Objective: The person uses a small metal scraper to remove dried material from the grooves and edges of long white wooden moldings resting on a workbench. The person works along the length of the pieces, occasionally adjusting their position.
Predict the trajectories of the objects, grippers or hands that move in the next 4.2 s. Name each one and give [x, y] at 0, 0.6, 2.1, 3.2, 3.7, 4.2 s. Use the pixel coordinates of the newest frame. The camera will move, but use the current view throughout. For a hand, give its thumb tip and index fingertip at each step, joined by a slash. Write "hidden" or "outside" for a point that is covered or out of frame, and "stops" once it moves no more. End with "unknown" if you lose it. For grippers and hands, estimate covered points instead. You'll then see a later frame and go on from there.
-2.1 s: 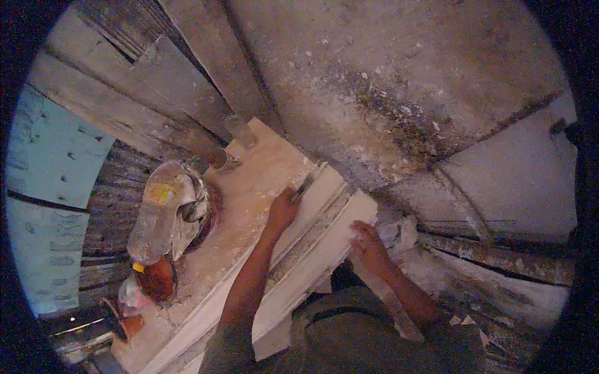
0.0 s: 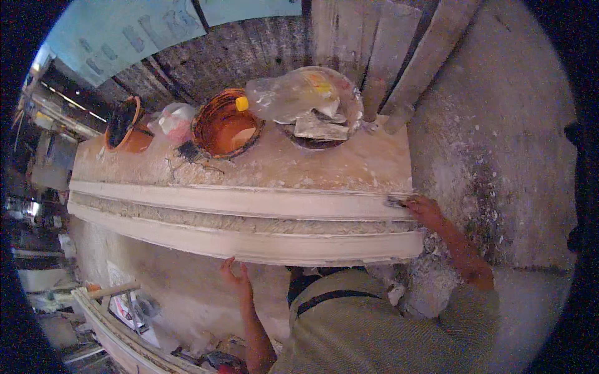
small metal scraper: [398, 202] [371, 192] [198, 184] [197, 181] [180, 179] [170, 226]
left hand: [244, 263]/[233, 258] [250, 275]/[240, 269] [179, 264]/[172, 260] [174, 264]/[169, 257] [182, 254]/[169, 239] [185, 255]/[176, 240]
right hand: [405, 210]/[399, 200] [376, 199]/[375, 195] [212, 182]/[211, 178] [199, 183]/[205, 181] [183, 183]/[187, 181] [180, 230]/[177, 227]

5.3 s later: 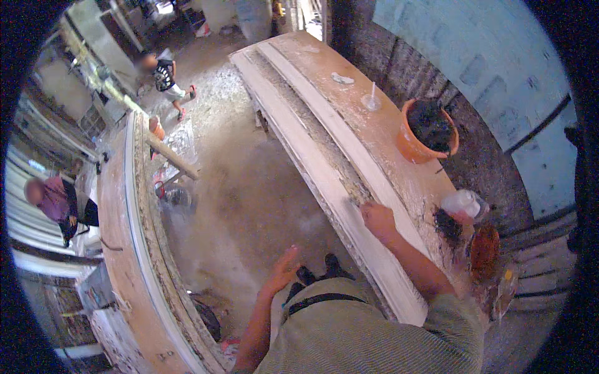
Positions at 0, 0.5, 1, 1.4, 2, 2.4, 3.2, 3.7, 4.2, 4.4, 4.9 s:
small metal scraper: [357, 201] [348, 187] [337, 173] [337, 173] [329, 161] [320, 149] [307, 133] [275, 94] [281, 99] [265, 80] [259, 74]
left hand: [300, 267]/[297, 249] [283, 272]/[277, 259] [274, 279]/[267, 269] [269, 278]/[263, 266] [260, 273]/[253, 261] [256, 225]/[252, 213] [272, 179]/[274, 169] [240, 151]/[242, 143] [239, 134]/[243, 125] [253, 122]/[258, 111] [219, 115]/[222, 115]
right hand: [364, 210]/[364, 210] [358, 194]/[357, 193] [347, 180]/[347, 181] [343, 177]/[345, 178] [335, 165]/[338, 166] [327, 154]/[328, 156] [316, 140]/[315, 140] [283, 99]/[286, 100] [285, 101]/[289, 103] [269, 83]/[274, 85] [265, 77]/[266, 78]

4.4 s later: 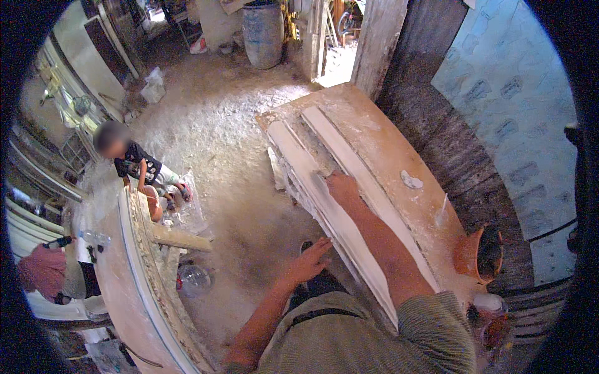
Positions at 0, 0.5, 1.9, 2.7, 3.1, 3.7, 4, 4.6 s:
small metal scraper: [322, 177] [314, 167] [294, 145] [302, 182] [292, 175] [296, 179] [286, 165] [280, 146]
left hand: [327, 262]/[329, 243] [268, 237]/[267, 229] [284, 167]/[285, 173] [277, 174]/[282, 176] [275, 175]/[281, 176] [270, 166]/[276, 166] [268, 163]/[274, 162] [266, 156]/[272, 155]
right hand: [330, 185]/[335, 186] [325, 177]/[325, 176] [299, 156]/[299, 150] [305, 189]/[308, 190] [294, 184]/[296, 185] [296, 182]/[299, 184] [286, 171]/[290, 172] [280, 153]/[284, 157]

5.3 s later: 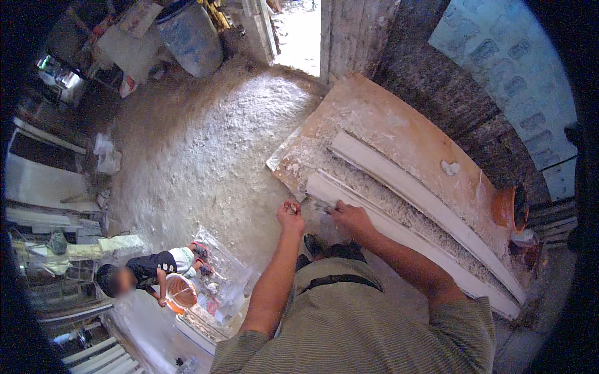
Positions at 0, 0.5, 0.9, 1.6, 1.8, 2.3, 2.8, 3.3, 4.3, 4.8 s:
small metal scraper: [324, 208] [344, 210] [359, 201] [359, 198] [325, 179] [364, 209] [378, 225] [346, 191] [321, 172] [324, 168]
left hand: [282, 203]/[286, 201] [278, 194]/[282, 191] [313, 142]/[296, 132] [278, 177]/[279, 176] [296, 182]/[296, 178] [308, 179]/[300, 181] [308, 179]/[299, 180] [312, 182]/[302, 184] [249, 212]/[248, 212] [253, 203]/[253, 203]
right hand: [338, 221]/[336, 214] [352, 217]/[351, 212] [368, 211]/[365, 205] [361, 206]/[363, 203] [331, 190]/[333, 188] [361, 221]/[365, 219] [373, 236]/[377, 235] [348, 204]/[351, 200] [335, 176]/[335, 173] [335, 174]/[339, 173]

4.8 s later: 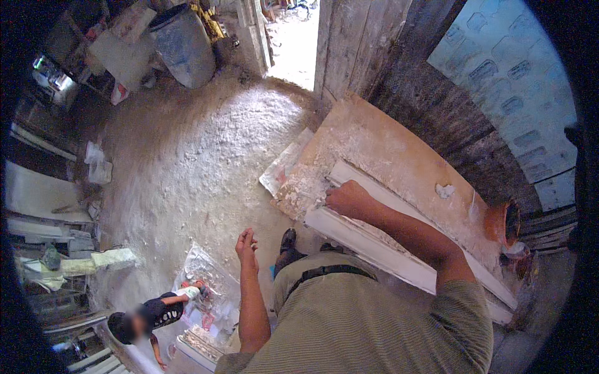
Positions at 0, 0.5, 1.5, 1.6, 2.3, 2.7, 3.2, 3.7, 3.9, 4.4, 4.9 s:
small metal scraper: [323, 201] [322, 209] [337, 241] [336, 240] [314, 189] [331, 214] [353, 224] [366, 231] [343, 219] [388, 243] [400, 250]
left hand: [251, 231]/[251, 230] [264, 232]/[263, 229] [318, 160]/[317, 154] [327, 153]/[324, 142] [314, 200]/[316, 202] [318, 219]/[321, 212] [346, 225]/[346, 220] [354, 232]/[358, 225] [331, 223]/[336, 216] [384, 247]/[382, 242] [397, 255]/[396, 249]
right hand: [335, 207]/[338, 206] [335, 213]/[338, 211] [344, 248]/[346, 245] [344, 247]/[345, 244] [313, 222]/[323, 206] [383, 293]/[388, 290] [378, 292]/[381, 289] [381, 297]/[384, 294] [378, 305]/[381, 302] [386, 308]/[388, 305] [395, 317]/[395, 314]

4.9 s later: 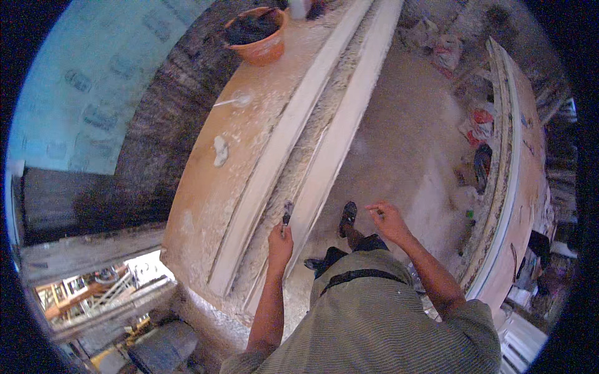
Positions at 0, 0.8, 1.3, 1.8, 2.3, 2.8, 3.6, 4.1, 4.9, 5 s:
small metal scraper: [286, 215] [299, 182] [302, 175] [262, 296] [266, 311] [282, 284] [285, 276] stops
left hand: [291, 222]/[287, 218] [301, 196]/[295, 190] [302, 188]/[297, 183] [264, 310]/[259, 301] [267, 322]/[265, 315] [284, 294]/[281, 288] [288, 286]/[284, 279] [285, 290]/[280, 283] [281, 292]/[283, 284] [280, 295]/[281, 286]
right hand: [371, 212]/[369, 209] [402, 197]/[400, 194] [391, 210]/[388, 206] [310, 261]/[306, 262] [307, 272]/[299, 276] [311, 252]/[300, 254] [323, 235]/[312, 235] [333, 227]/[322, 226] [350, 241]/[338, 239] [351, 241]/[339, 240]

